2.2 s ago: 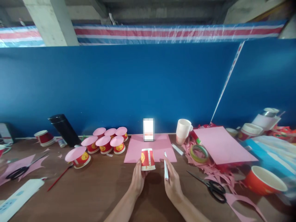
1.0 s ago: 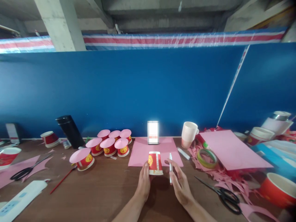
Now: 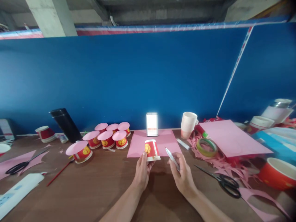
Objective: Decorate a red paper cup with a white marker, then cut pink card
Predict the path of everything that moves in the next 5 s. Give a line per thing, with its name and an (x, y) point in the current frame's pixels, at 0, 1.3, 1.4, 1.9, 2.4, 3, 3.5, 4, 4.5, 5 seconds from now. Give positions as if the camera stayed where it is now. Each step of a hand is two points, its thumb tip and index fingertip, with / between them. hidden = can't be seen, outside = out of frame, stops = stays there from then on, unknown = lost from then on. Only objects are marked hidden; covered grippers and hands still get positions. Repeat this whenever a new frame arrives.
white marker: (173, 159) (177, 165) (176, 166) (172, 169) (170, 171) (171, 170) stops
right hand: (172, 162)/(172, 158) (176, 165)/(171, 155) (174, 166)/(170, 157) (169, 170)/(164, 162) (168, 172)/(163, 164) (169, 171)/(163, 164) stops

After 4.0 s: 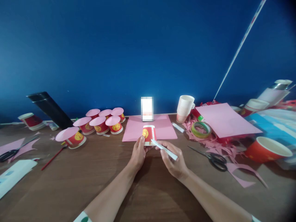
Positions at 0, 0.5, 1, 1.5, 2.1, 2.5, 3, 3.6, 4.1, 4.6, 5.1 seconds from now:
white marker: (165, 150) (166, 150) (166, 150) (166, 149) (167, 149) (166, 151) (166, 150) (167, 151) (168, 150) (168, 149) (170, 147)
right hand: (163, 150)/(158, 144) (163, 150)/(158, 144) (164, 151)/(159, 145) (164, 149)/(160, 143) (164, 150)/(159, 145) (163, 151)/(159, 146) (164, 151)/(159, 146) (165, 149)/(161, 149) (166, 147)/(162, 148) (167, 145)/(163, 147) (169, 144)/(165, 144)

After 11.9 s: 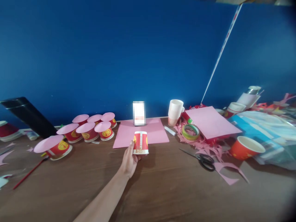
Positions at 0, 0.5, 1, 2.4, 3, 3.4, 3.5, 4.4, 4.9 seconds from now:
white marker: hidden hidden (163, 156) (156, 151) stops

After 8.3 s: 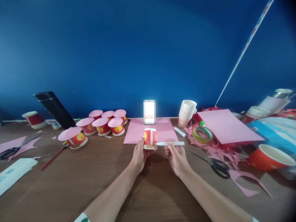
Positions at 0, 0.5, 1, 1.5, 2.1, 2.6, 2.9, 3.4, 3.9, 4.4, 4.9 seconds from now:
white marker: (170, 144) (168, 150) (168, 149) (169, 148) stops
right hand: (168, 142)/(167, 143) (164, 148)/(162, 149) (164, 148)/(162, 149) (166, 146)/(164, 146) (166, 146)/(164, 149) (166, 145)/(164, 147) (167, 145)/(165, 147) stops

